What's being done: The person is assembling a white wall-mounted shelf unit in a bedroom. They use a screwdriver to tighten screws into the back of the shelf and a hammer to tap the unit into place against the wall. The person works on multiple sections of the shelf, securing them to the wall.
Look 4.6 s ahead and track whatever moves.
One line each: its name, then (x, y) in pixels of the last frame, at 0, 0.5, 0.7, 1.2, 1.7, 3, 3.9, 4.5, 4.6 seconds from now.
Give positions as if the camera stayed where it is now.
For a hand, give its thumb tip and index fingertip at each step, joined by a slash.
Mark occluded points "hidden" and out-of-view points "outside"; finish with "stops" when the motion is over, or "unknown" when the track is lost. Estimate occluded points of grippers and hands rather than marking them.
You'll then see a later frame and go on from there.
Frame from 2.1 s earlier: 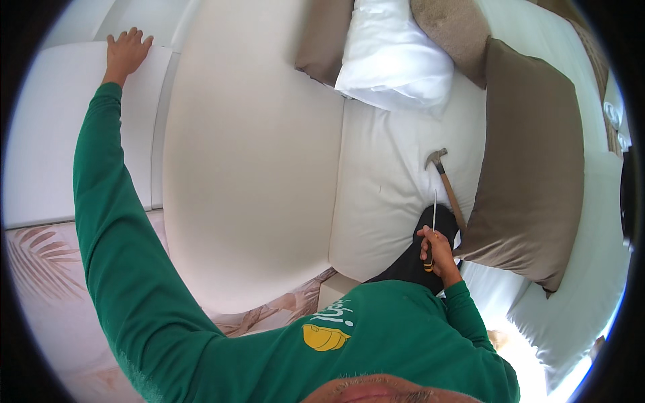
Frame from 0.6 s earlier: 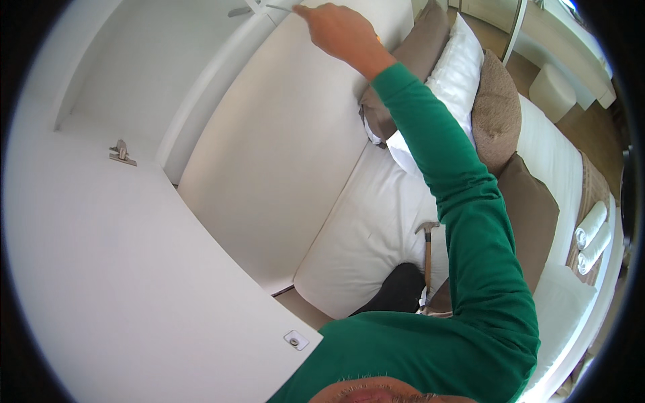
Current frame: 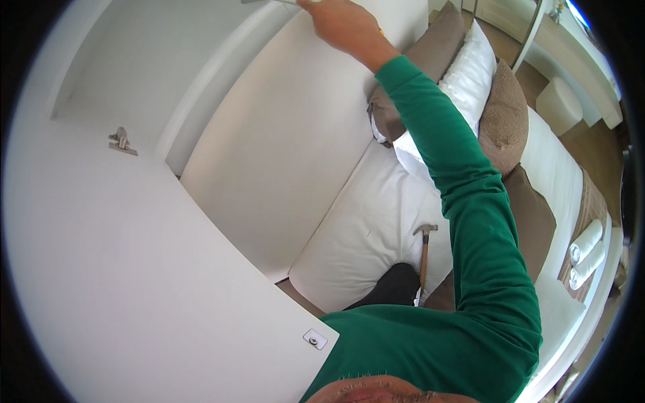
screwdriver with black and yellow handle: (308, 5) hidden hidden hidden (301, 12) (295, 0) outside hidden hidden
left hand: (168, 97)/(160, 92) (168, 110)/(159, 104) (168, 118)/(158, 110) (330, 261)/(320, 249) outside outside/(259, 3) outside/(250, 1) stops
right hand: (317, 12)/(308, 0) (315, 9)/outside (306, 8)/outside (314, 13)/(301, 0) (310, 11)/(305, 8) (321, 8)/outside (314, 1)/outside outside outside

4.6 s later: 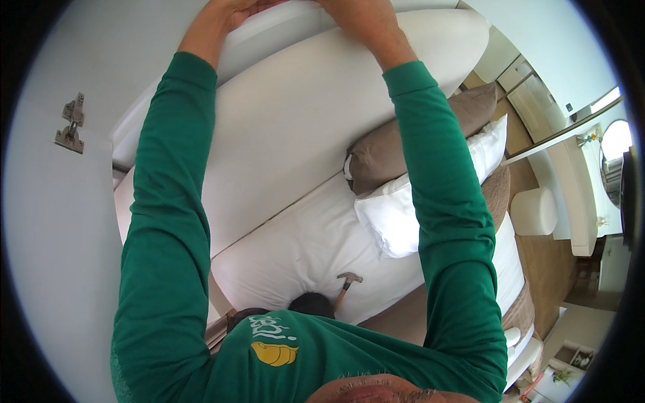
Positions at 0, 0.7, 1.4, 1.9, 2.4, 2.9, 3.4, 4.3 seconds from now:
screwdriver with black and yellow handle: hidden hidden hidden hidden hidden hidden (381, 244) (316, 320)
right hand: outside outside (326, 4)/(340, 8) (324, 1)/(344, 5) outside/(325, 5) outside/(328, 6) (366, 230)/(366, 241) (310, 310)/(312, 314)

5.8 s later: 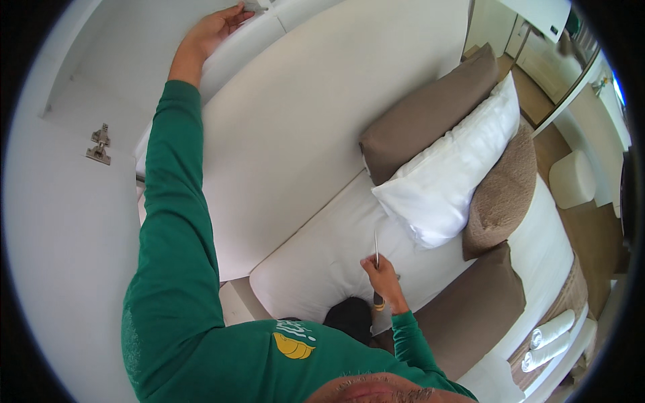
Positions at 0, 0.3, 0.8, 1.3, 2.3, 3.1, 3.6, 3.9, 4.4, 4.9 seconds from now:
screwdriver with black and yellow handle: (378, 269) (390, 137) outside outside hidden hidden hidden (361, 36) (395, 183) (242, 285)
left hand: (241, 7)/(250, 14) (247, 7)/(256, 13) (245, 7)/(250, 10) (246, 6)/(250, 10) (248, 8)/(255, 9) (247, 7)/(250, 9) (250, 12)/(254, 13) (248, 9)/(253, 12) (249, 6)/(252, 7) (228, 130)/(233, 120)
right hand: (364, 259)/(368, 263) (367, 131)/(375, 136) (272, 5)/(289, 4) (269, 9)/(289, 5) (266, 2)/outside (271, 3)/outside (286, 0)/outside (331, 43)/(349, 37) (365, 173)/(379, 166) (194, 306)/(201, 255)

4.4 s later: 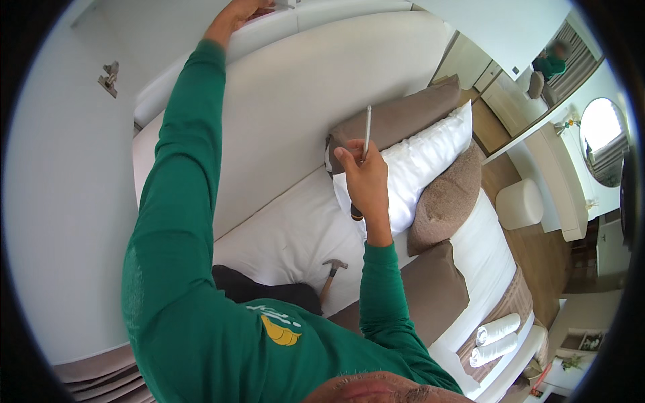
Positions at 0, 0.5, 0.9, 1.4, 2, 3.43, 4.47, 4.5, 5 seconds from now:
screwdriver with black and yellow handle: (363, 161) (273, 182) (150, 329) (342, 20) (332, 15) (341, 14) (348, 44) (336, 32) (337, 38)
white cabinet door: (71, 207) (71, 207) (51, 190) outside outside outside outside outside outside
left hand: outside (237, 94)/(238, 88) (126, 234)/(125, 227) (261, 21)/outside (297, 5)/outside (258, 107)/(271, 82) (257, 108)/(260, 79) (257, 109)/(259, 81) (257, 107)/(256, 88)
right hand: (341, 149)/(351, 148) (216, 206)/(240, 158) (141, 326)/(110, 272) outside (323, 19)/(330, 24) (327, 12)/(335, 20) (330, 11)/(335, 21) (329, 5)/(328, 16) (321, 13)/(320, 22)

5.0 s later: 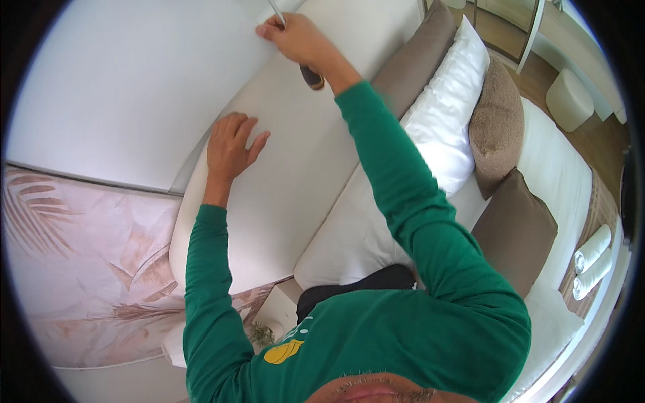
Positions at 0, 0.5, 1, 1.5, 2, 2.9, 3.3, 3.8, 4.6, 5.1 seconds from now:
screwdriver with black and yellow handle: (289, 36) (303, 260) (297, 353) (409, 190) (386, 175) (239, 38) (239, 34) (250, 21) (241, 13) (252, 19)
white cabinet door: (126, 91) (133, 215) (138, 277) (127, 257) stops
left hand: (265, 132)/(253, 117) (272, 163)/(253, 149) (410, 34)/(394, 12) (192, 32)/(184, 35) (217, 33)/(227, 34) (226, 37)/(231, 34) (225, 35)/(231, 33) stops
right hand: (258, 28)/(266, 34) (258, 272)/(274, 247) (263, 354)/(270, 347) (399, 167)/(389, 173) (370, 163)/(370, 172) (235, 39)/(245, 38) (236, 38)/(245, 36) (239, 37)/(248, 34) (241, 26)/(247, 17) (244, 32)/(252, 31)

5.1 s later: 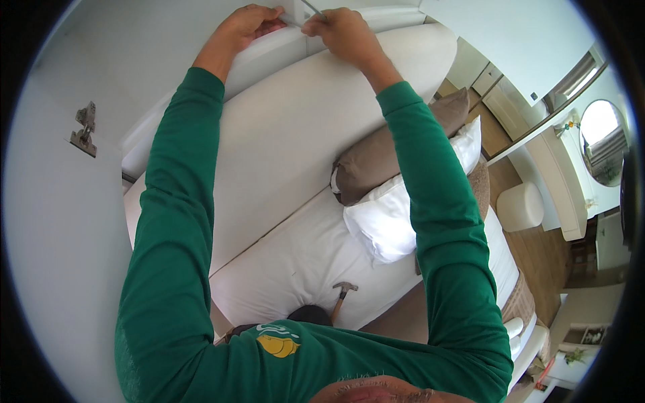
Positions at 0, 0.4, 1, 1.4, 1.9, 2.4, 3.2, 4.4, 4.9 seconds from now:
screwdriver with black and yellow handle: (324, 18) (325, 15) (326, 11) (321, 12) (316, 13) (317, 20) (326, 29) (334, 34) (333, 30)
thin metal pin: hidden hidden (268, 25) (267, 24) (263, 28) (262, 26) (230, 34) hidden (221, 50)
left hand: (281, 8)/(280, 14) (280, 7)/(280, 14) (277, 9)/(279, 14) (276, 8)/(279, 12) (272, 12)/(275, 18) (270, 9)/(275, 16) (223, 25)/(218, 32) (269, 4)/(273, 12) (225, 57)/(229, 53)
right hand: (307, 26)/(312, 29) (296, 15)/(309, 9) (310, 20)/(327, 15) (292, 22)/(312, 13) (297, 23)/(317, 17) (309, 27)/(317, 22) (314, 27)/(322, 30) (317, 31)/(325, 29) (317, 31)/(326, 30)

